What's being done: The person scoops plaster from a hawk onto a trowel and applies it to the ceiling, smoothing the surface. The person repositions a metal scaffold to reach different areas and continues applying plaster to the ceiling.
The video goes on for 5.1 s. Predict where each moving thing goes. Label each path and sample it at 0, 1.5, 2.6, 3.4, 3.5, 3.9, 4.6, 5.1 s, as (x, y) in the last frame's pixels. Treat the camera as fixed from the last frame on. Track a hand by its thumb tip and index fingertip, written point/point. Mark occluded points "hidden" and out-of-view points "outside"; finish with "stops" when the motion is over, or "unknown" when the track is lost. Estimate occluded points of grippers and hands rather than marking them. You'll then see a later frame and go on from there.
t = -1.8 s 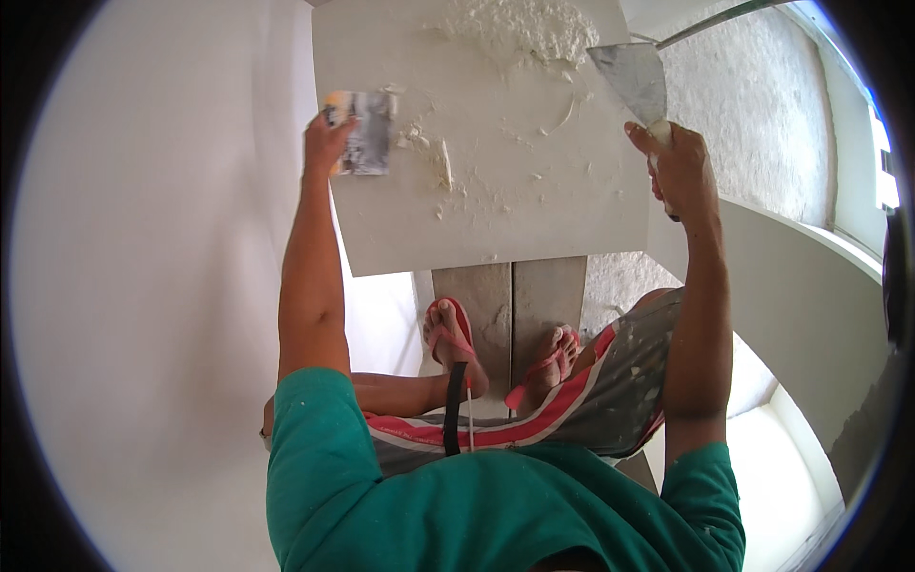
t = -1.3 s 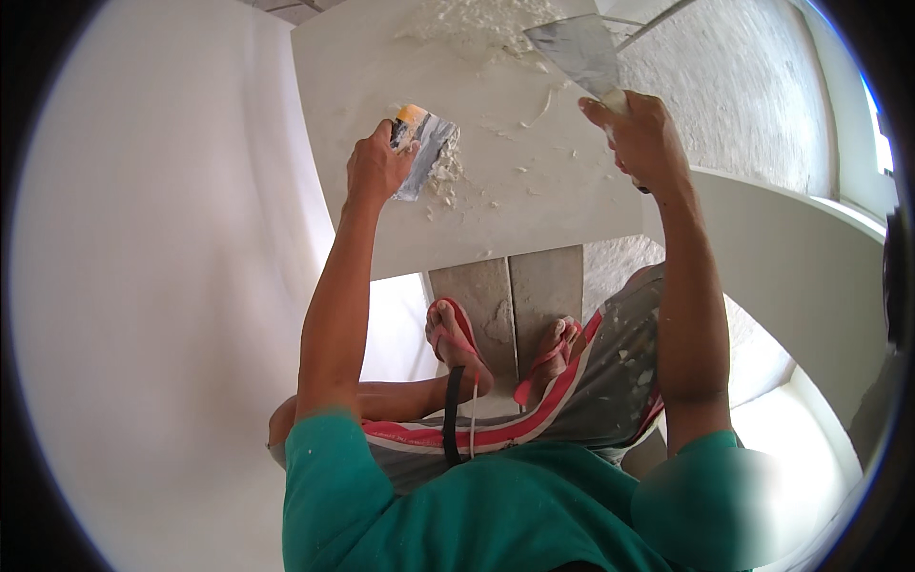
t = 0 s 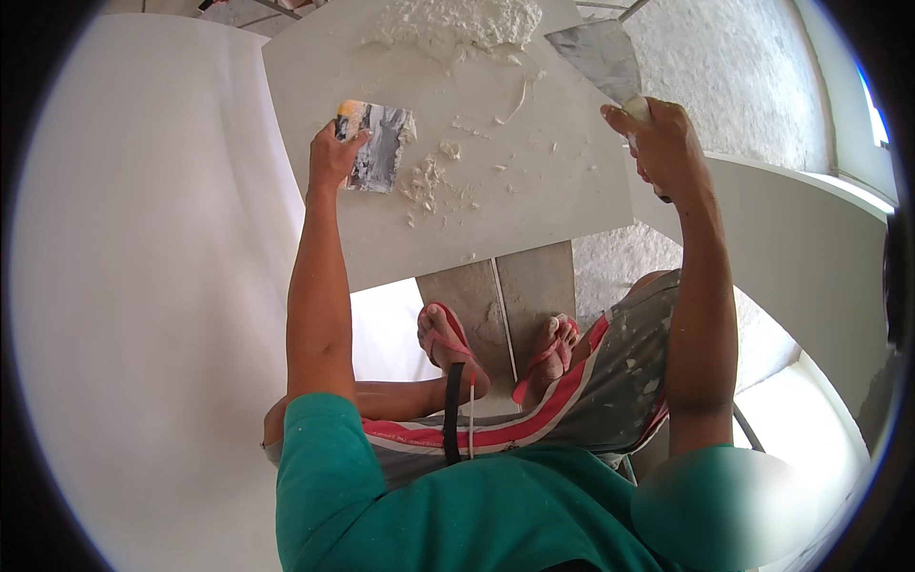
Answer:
wide scraper with orange grip: (372, 146) (402, 169) (436, 234) (400, 204) (437, 181) (490, 171) (459, 219) (480, 211)
putty knife with pale handle: (623, 89) (615, 85) (615, 85) (629, 92) (632, 95) (630, 97) (624, 183) (628, 189)
left hand: (376, 129)/(359, 129) (404, 158)/(381, 161) (433, 227)/(412, 230) (401, 191)/(383, 194) (435, 174)/(413, 178) (488, 162)/(463, 160) (458, 213)/(440, 205) (481, 196)/(460, 194)
right hand: (607, 110)/(626, 141) (591, 104)/(613, 133) (587, 103)/(607, 126) (598, 105)/(616, 128) (603, 107)/(619, 130) (603, 106)/(619, 129) (612, 199)/(614, 200) (601, 204)/(607, 209)

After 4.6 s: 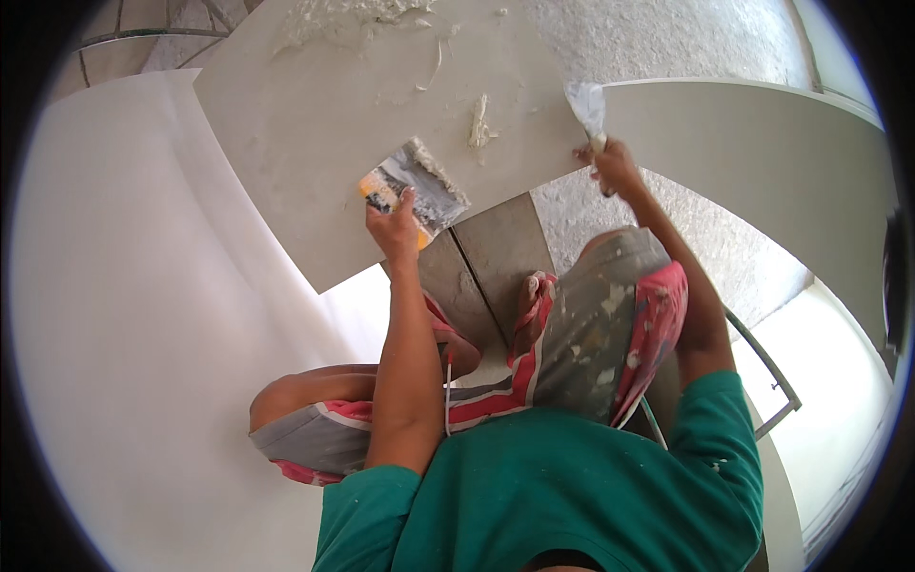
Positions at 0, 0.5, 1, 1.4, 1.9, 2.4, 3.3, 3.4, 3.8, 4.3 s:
wide scraper with orange grip: (413, 192) (433, 179) (449, 139) (440, 144) (445, 137) (410, 153) (415, 131) (411, 137) (404, 91) (448, 76)
putty knife with pale handle: (592, 123) (599, 129) (596, 130) (592, 127) (586, 124) (584, 124) (576, 120) (575, 121) (569, 128) (535, 127)
left hand: (410, 186)/(392, 182) (430, 164)/(410, 166) (442, 144)/(418, 150) (439, 135)/(414, 144) (448, 122)/(425, 126) (405, 147)/(391, 147) (417, 118)/(396, 124) (419, 119)/(399, 125) (409, 81)/(385, 79) (450, 65)/(435, 51)
right hand: (581, 143)/(584, 143) (571, 149)/(579, 154) (564, 146)/(575, 150) (565, 146)/(573, 151) (560, 144)/(569, 150) (557, 143)/(566, 148) (553, 143)/(558, 145) (552, 143)/(558, 145) (569, 156)/(578, 150) (563, 146)/(556, 142)

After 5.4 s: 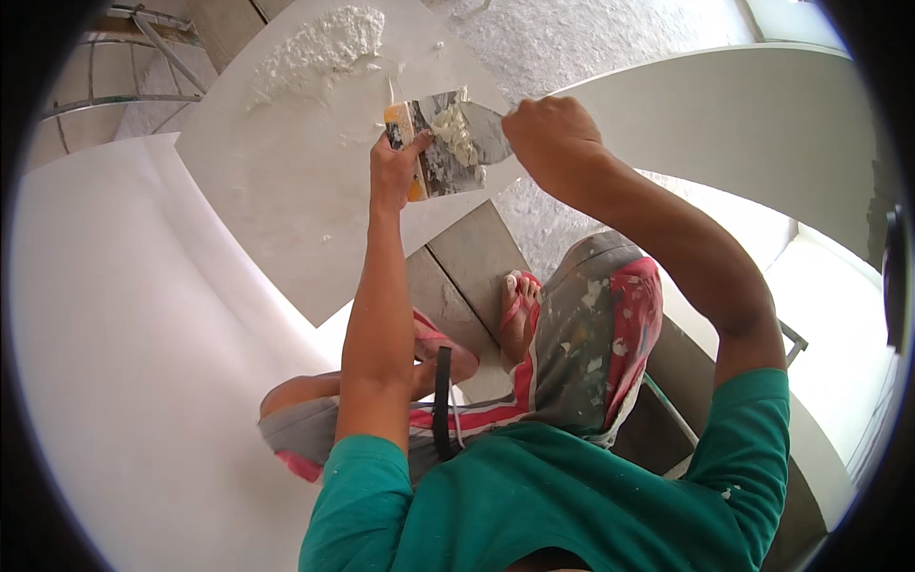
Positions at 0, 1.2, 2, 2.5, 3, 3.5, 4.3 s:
wide scraper with orange grip: (435, 146) (526, 155) (712, 375) (718, 425) (719, 439) (755, 447) (622, 359)
putty knife with pale handle: (489, 134) (601, 326) (626, 473) (611, 508) (602, 513) (654, 527) (749, 477)
left hand: (429, 133)/(423, 128) (497, 126)/(490, 102) (720, 354)/(720, 325) (727, 410)/(727, 382) (723, 423)/(721, 396) (749, 425)/(745, 401) (489, 285)/(518, 199)
right hand: (535, 150)/(529, 147) (569, 367)/(608, 335) (599, 492)/(618, 478) (592, 520)/(605, 513) (586, 523)/(594, 519) (629, 533)/(631, 530) (696, 502)/(728, 480)

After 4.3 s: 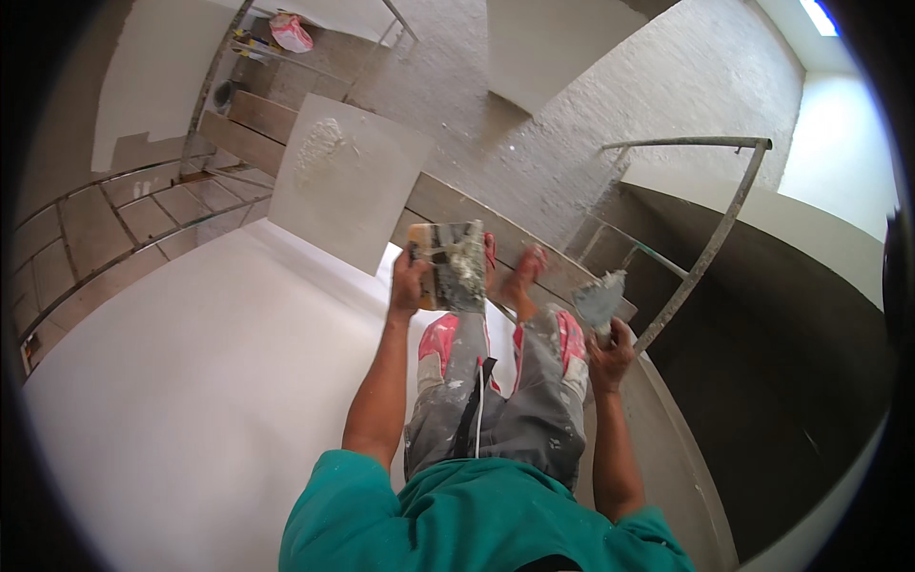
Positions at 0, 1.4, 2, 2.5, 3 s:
wide scraper with orange grip: (446, 266) (369, 222) stops
putty knife with pale handle: (600, 309) (399, 192) stops
left hand: (425, 263)/(430, 244) (359, 224)/(355, 230) (363, 242)/(352, 246) (370, 394)/(355, 401) (361, 444)/(351, 447)
right hand: (588, 334)/(609, 319) (413, 203)/(416, 193) (465, 227)/(470, 214) (505, 464)/(517, 472) (511, 468)/(509, 480)

